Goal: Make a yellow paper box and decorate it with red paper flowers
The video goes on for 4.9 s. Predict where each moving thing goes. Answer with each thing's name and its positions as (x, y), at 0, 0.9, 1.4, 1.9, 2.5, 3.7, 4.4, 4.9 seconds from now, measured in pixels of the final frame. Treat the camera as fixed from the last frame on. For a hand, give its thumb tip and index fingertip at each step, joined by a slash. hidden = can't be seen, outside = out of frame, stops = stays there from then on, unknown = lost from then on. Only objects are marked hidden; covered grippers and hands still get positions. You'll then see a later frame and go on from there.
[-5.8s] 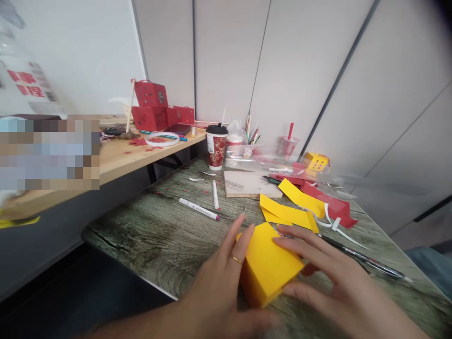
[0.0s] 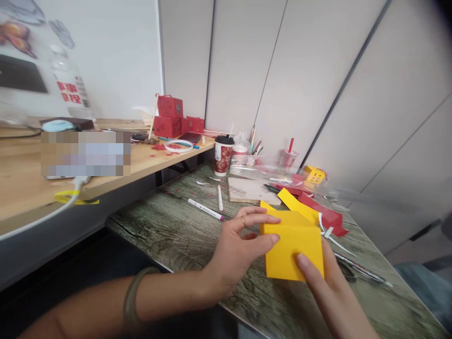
yellow paper box: (293, 250) (287, 250) (294, 247) (250, 228) (263, 224) (259, 225) (275, 233) (275, 233)
white tape roll: (179, 146) (179, 146) (179, 146) (179, 146) (179, 146) (179, 146) (177, 143) (264, 165)
yellow paper strip: (299, 206) (299, 206) (299, 206) (299, 206) (296, 198) stops
black-handled scissors: (343, 268) (343, 268) (326, 258) (315, 252) (294, 216) (305, 221) stops
black pen: (362, 270) (362, 270) (362, 270) (363, 267) (336, 228) (323, 222) stops
left hand: (277, 238)/(280, 224) (281, 235)/(272, 231) (277, 255)/(265, 201) (245, 241)/(252, 200) (246, 229)/(266, 197) (250, 225)/(267, 204) (204, 147)/(200, 139) (257, 188)/(262, 183)
right hand: (298, 251)/(300, 230) (290, 253)/(296, 233) (295, 256)/(304, 227) (308, 263)/(305, 241) (296, 219)/(293, 208) (263, 236)/(263, 203) (288, 225)/(284, 202) (288, 221)/(281, 207)

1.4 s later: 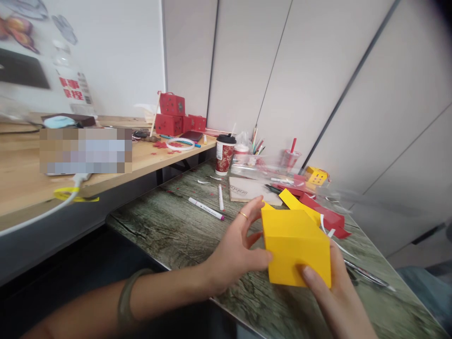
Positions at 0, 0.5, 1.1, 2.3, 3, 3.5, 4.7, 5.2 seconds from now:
yellow paper box: (297, 249) (251, 228) (264, 225) (261, 225) (276, 234) stops
white tape roll: (180, 144) (180, 144) (180, 144) (180, 144) (178, 141) (267, 164) (310, 198) (370, 236)
black-handled scissors: (326, 260) (316, 253) (295, 217) (307, 223) stops
black pen: (367, 275) (365, 271) (338, 231) (329, 224) stops
left hand: (279, 257)/(267, 201) (246, 242)/(254, 200) (247, 229)/(267, 197) (251, 225)/(269, 205) (206, 146)/(202, 137) (259, 188)/(264, 183) (293, 226)/(292, 196) (317, 226)/(313, 222)
right hand: (296, 258)/(306, 229) (309, 265)/(306, 242) (297, 220)/(294, 209) (264, 236)/(265, 203) (290, 226)/(286, 203) (290, 222)/(283, 208) (339, 197)/(332, 197) (315, 225)/(315, 224)

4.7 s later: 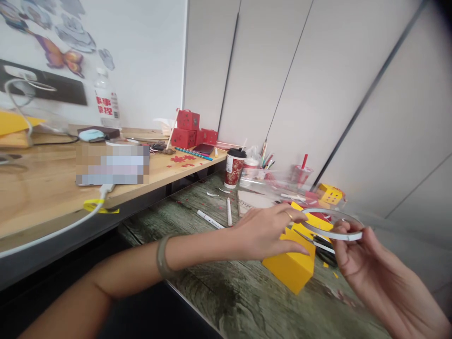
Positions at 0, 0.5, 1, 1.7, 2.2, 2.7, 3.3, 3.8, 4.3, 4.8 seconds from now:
yellow paper box: (292, 264) (292, 264) (292, 264) (292, 264) (313, 279) (337, 297) stops
white tape roll: (328, 224) (405, 278) (395, 251) (367, 243) hidden hidden (406, 243) (394, 251) (388, 250) (376, 253)
red paper flower: hidden hidden hidden hidden (288, 236) (284, 238) (295, 225) (321, 248) (320, 247) (314, 248)
left hand: (310, 255)/(307, 220) (339, 258)/(332, 252) (245, 185)/(247, 180) (242, 205)/(238, 184) unknown
right hand: (361, 226)/(353, 224) (336, 257)/(336, 255) (341, 242)/(339, 237) (333, 238)/(332, 239) unknown

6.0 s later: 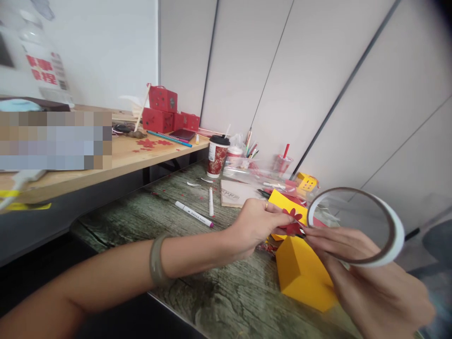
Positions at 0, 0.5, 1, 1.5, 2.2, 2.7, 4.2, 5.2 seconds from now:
yellow paper box: (304, 274) (304, 274) (304, 274) (304, 274) (304, 274) (304, 274) (304, 274) (315, 279)
red paper flower: (293, 221) (280, 203) (291, 212) (300, 233) (300, 226) (301, 227) (301, 226) (312, 253)
left hand: (299, 220)/(298, 220) (279, 200)/(279, 206) (294, 219)/(296, 217) (302, 235)/(300, 219) (299, 235)/(300, 233) (297, 230)/(297, 234) (288, 216)/(290, 221) (317, 305)/(300, 224)

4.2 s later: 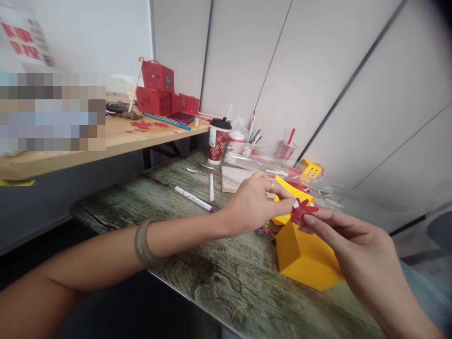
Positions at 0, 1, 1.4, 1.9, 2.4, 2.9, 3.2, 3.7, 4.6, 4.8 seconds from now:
yellow paper box: (307, 257) (317, 261) (311, 260) (310, 257) (312, 257) (312, 258) (309, 257) (284, 223) (275, 236) (276, 237)
red paper flower: (303, 212) (323, 240) (314, 241) (311, 241) (312, 241) (313, 242) (309, 241) (283, 222) (277, 238) (278, 240)
left hand: (292, 199)/(294, 204) (317, 285)/(303, 209) (311, 283)/(300, 209) (309, 279)/(297, 209) (308, 279)/(299, 211) (308, 280)/(297, 208) (304, 272)/(297, 206) (271, 229)/(305, 189) (258, 241)/(306, 212) (260, 243)/(307, 211)
right hand: (303, 219)/(303, 215) (344, 264)/(325, 245) (340, 268)/(316, 246) (337, 256)/(311, 242) (356, 251)/(331, 234) (353, 248)/(330, 238) (343, 244)/(326, 237) (291, 240)/(290, 209) (288, 248)/(287, 227) (285, 246)/(282, 229)

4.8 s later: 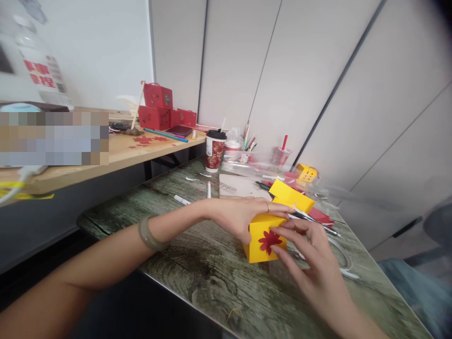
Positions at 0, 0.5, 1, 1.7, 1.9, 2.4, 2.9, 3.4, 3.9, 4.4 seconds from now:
yellow paper box: (266, 238) (268, 235) (270, 234) (269, 238) (270, 238) (270, 239) (273, 235) (277, 235) (282, 222) (277, 230)
red paper flower: (269, 241) (273, 237) (277, 234) (275, 239) (275, 240) (278, 241) (279, 234) (282, 237) (286, 223) (282, 234)
left hand: (252, 244)/(295, 212) (260, 244)/(295, 204) (264, 245)/(298, 200) (270, 251)/(292, 200) (268, 251)/(293, 203) (271, 253)/(291, 202) (270, 245)/(288, 197) (275, 250)/(295, 203) (275, 238)/(292, 183) (269, 240)/(302, 204)
right hand: (277, 247)/(273, 230) (277, 242)/(276, 234) (280, 239)/(278, 225) (280, 237)/(279, 232) (280, 239)/(280, 234) (285, 246)/(280, 242) (289, 233)/(285, 222) (290, 235)/(291, 237) (294, 228)/(293, 214) (292, 230)/(293, 229)

